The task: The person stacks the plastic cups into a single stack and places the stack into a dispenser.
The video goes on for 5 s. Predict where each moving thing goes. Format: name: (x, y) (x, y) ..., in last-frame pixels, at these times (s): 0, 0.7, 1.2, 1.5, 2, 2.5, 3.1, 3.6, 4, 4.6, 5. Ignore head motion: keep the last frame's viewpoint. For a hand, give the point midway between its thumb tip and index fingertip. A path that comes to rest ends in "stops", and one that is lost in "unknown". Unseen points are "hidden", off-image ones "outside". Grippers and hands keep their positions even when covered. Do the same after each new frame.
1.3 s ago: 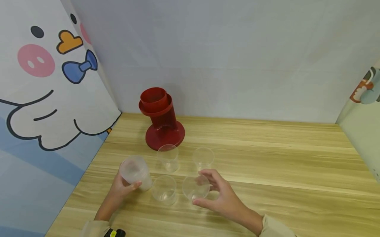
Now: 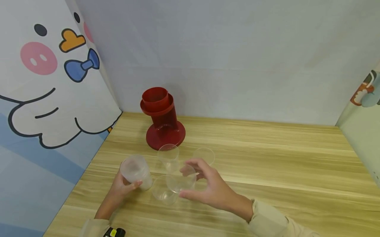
clear plastic cup: (182, 180) (170, 172) (162, 164) (157, 162) (148, 154) (139, 147) (129, 148) (127, 155) (130, 160) (134, 168) (134, 169)
right hand: (180, 174) (169, 168) (159, 160) (155, 156) (147, 147) (139, 141) (126, 141) (125, 148) (128, 153) (132, 158) (135, 161)

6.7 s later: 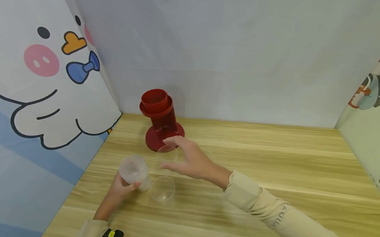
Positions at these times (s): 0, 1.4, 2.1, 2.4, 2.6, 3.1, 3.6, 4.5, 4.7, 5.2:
clear plastic cup: (201, 161) (201, 161) (201, 161) (201, 161) (201, 161) (200, 164) (198, 165) (195, 162) (194, 162) (191, 161)
right hand: (162, 152) (190, 148) (196, 151) (198, 153) (198, 155) (197, 158) (196, 159) (193, 157) (191, 157) (188, 157)

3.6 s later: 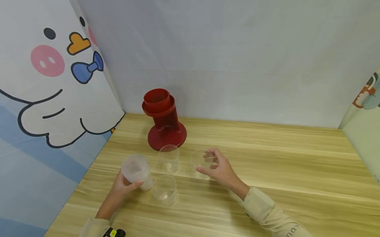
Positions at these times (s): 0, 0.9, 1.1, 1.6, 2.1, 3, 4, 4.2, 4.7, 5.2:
clear plastic cup: (202, 162) (199, 159) (198, 159) (196, 157) (190, 156) (174, 152) (158, 148) (155, 147) (147, 144) (133, 146)
right hand: (199, 157) (196, 154) (195, 154) (191, 155) (187, 153) (173, 149) (158, 144) (156, 144) (147, 140) (134, 141)

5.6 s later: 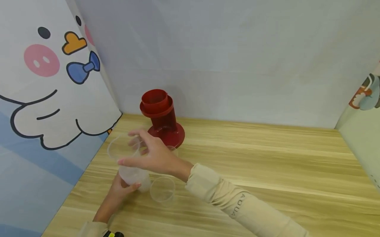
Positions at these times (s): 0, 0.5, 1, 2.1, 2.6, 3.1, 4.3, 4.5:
clear plastic cup: (126, 152) (127, 157) (131, 164) (134, 171) stops
right hand: (127, 145) (128, 149) (131, 158) (138, 162) (141, 164) (149, 166) (165, 180) (164, 182)

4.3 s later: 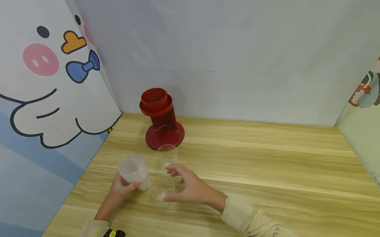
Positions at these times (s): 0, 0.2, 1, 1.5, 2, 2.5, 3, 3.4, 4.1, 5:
clear plastic cup: (163, 189) (163, 189) (161, 192) (162, 190) (162, 184) (164, 177) (161, 171) (159, 167) (152, 157) (138, 146)
right hand: (164, 177) (163, 180) (159, 184) (161, 183) (162, 178) (162, 170) (160, 167) (156, 161) (151, 151) (138, 141)

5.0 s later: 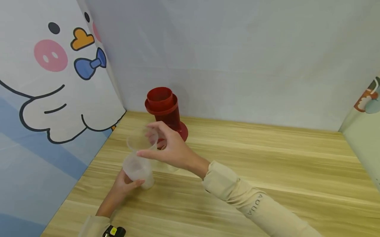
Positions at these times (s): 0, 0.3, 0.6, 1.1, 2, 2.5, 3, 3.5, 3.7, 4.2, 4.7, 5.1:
clear plastic cup: (144, 144) (136, 143) (132, 146) (131, 153) (135, 161) (137, 166) stops
right hand: (144, 139) (137, 138) (132, 139) (130, 145) (134, 154) (137, 157) (138, 158) (141, 157) (144, 154) (155, 149) (166, 145) (169, 146)

